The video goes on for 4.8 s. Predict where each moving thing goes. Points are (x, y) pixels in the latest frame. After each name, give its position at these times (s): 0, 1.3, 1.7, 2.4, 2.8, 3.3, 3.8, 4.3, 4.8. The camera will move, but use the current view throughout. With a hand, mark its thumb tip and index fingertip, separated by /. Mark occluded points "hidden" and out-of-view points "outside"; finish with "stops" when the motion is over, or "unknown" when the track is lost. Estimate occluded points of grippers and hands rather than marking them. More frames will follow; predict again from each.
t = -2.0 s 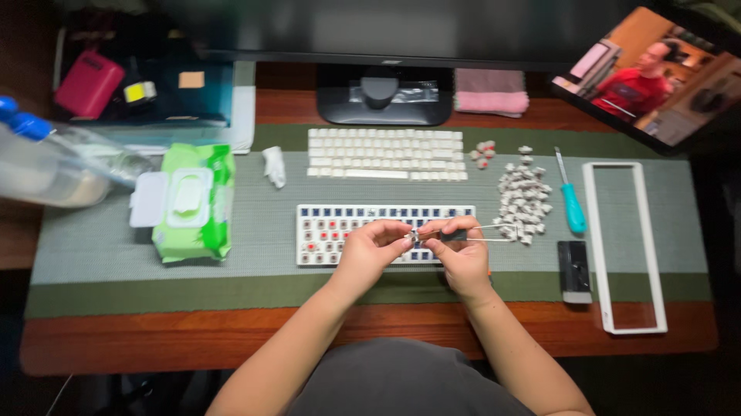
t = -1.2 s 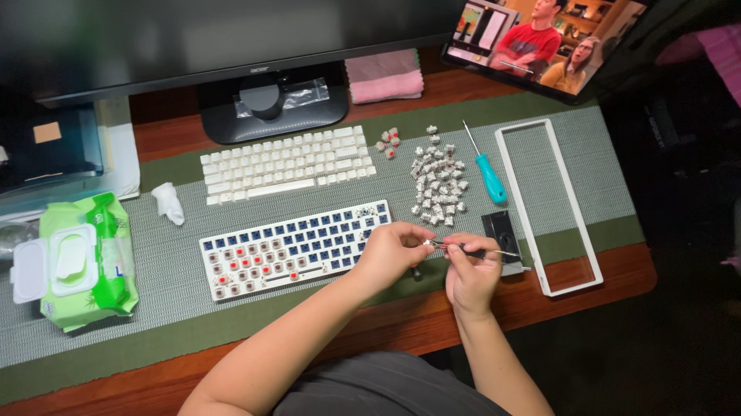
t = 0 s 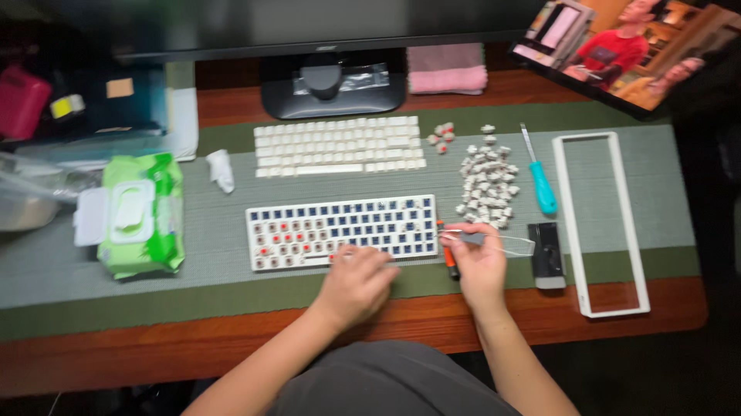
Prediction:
switch puller with grey handle and wire loop: (472, 238) (364, 250) (360, 246) (420, 248) (471, 261) (550, 270) (546, 268) (431, 249) (365, 259)
white and brown keyboard switch: hidden (345, 245) (345, 245) (379, 246) (427, 253) hidden hidden hidden hidden
left hand: (384, 278)/(393, 267) (335, 260)/(323, 234) (335, 259)/(322, 232) (371, 253)/(377, 240) (422, 256)/(426, 247) (504, 212)/(506, 205) (510, 204)/(519, 201) (320, 231)/(318, 233) (313, 247)/(305, 232)
right hand: (454, 240)/(465, 228) (352, 250)/(353, 241) (349, 245)/(350, 238) (397, 254)/(410, 242) (442, 255)/(460, 255) (524, 254)/(544, 256) (521, 256)/(538, 256) (416, 257)/(427, 243) (353, 256)/(361, 251)

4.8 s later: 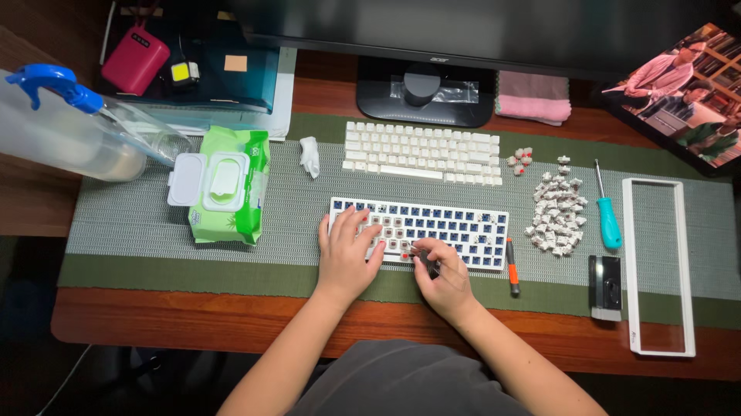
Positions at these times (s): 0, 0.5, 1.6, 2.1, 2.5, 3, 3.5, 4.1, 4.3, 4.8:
switch puller with grey handle and wire loop: (431, 265) (426, 252) (460, 247) (528, 262) (596, 278) (613, 289) (601, 281) (464, 259) (450, 261) (431, 258)
white and brown keyboard switch: hidden (406, 244) (425, 244) (480, 255) (539, 249) hidden hidden hidden hidden hidden
left hand: (381, 244)/(378, 228) (381, 244)/(378, 228) (407, 255)/(410, 239) (478, 260)/(480, 249) (543, 253)/(547, 245) (596, 227)/(606, 225) (558, 234)/(578, 235) (397, 264)/(399, 249) (391, 264)/(387, 241) (389, 263)/(387, 240)
right hand: (417, 259)/(430, 256) (411, 251)/(424, 243) (441, 252)/(462, 241) (515, 257)/(509, 251) (586, 268)/(581, 261) (589, 280)/(599, 273) (578, 276)/(586, 266) (446, 265)/(449, 254) (433, 262)/(437, 253) (414, 256)/(423, 247)

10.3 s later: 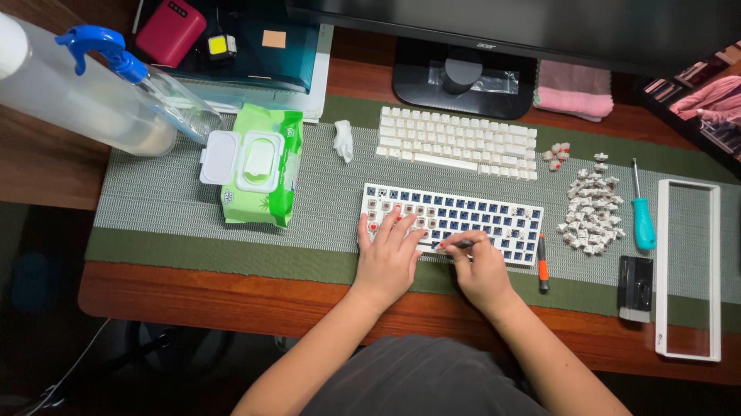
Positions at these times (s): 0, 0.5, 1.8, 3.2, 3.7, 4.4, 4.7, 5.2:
switch puller with grey handle and wire loop: (463, 245) (504, 230) (608, 251) (427, 200) (427, 196) (410, 209) (408, 207) (401, 205)
red-stem keyboard switch: (441, 245) (459, 237) hidden hidden hidden hidden hidden hidden
left hand: (419, 252)/(421, 231) (458, 251)/(455, 227) (558, 186)/(572, 173) (378, 210)/(377, 182) (391, 218)/(378, 200) (394, 225)/(365, 173) stops
right hand: (450, 247)/(458, 241) (497, 230)/(499, 227) (596, 247)/(603, 243) (418, 203)/(428, 193) (416, 204)/(417, 192) (399, 209)/(405, 197) (400, 207)/(404, 197) (390, 203)/(396, 195)

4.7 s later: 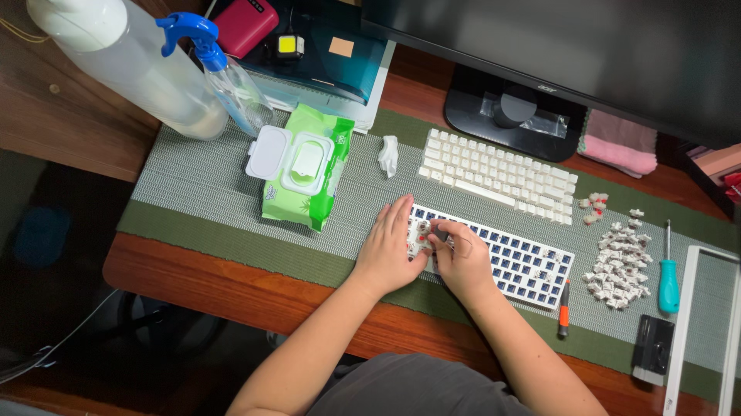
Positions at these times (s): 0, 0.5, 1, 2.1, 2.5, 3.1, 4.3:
switch puller with grey handle and wire loop: (442, 236) (436, 233) (454, 237) (633, 344) (636, 341) (641, 328) (590, 296)
white and brown keyboard switch: hidden hidden (437, 234) (580, 316) (587, 313) (593, 295) hidden
left hand: (424, 251)/(406, 196) (425, 247)/(409, 196) (429, 251)/(414, 200) (582, 321)/(584, 314) (589, 318)/(595, 310) (591, 302)/(602, 289) (481, 239)/(488, 236)
right hand: (433, 234)/(440, 225) (425, 230)/(433, 223) (440, 237)/(452, 227) (609, 329)/(634, 335) (612, 326)/(637, 330) (618, 314)/(642, 318) (575, 292)/(587, 282)

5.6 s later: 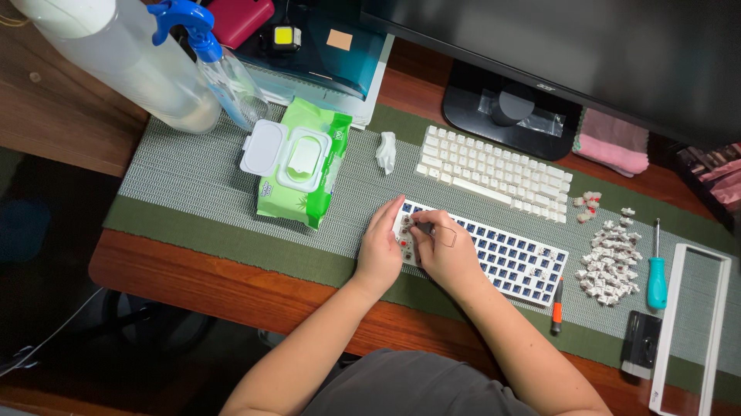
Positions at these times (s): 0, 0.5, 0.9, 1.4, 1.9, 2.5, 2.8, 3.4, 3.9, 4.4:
switch puller with grey handle and wire loop: (425, 228) (427, 226) (450, 232) (540, 285) (617, 336) (657, 344) (655, 345) (578, 292) (488, 246) (475, 247)
white and brown keyboard switch: (408, 221) (408, 221) (424, 222) (496, 270) (566, 306) hidden hidden hidden hidden hidden
left hand: (389, 235)/(402, 196) (391, 234)/(402, 196) (396, 236)/(408, 202) (493, 272)/(495, 261) (560, 310)/(563, 302) (597, 248)/(600, 244) (586, 248)/(586, 245) (465, 222)/(472, 218) (433, 251)/(423, 212) (432, 252)/(420, 210)
right hand: (414, 232)/(419, 219) (419, 228)/(425, 220) (440, 234)/(451, 223) (527, 289)/(544, 281) (597, 324)/(617, 331) (643, 332)/(659, 334) (640, 332)/(654, 333) (563, 293)/(584, 286) (475, 248)/(488, 239) (460, 243)/(472, 234)

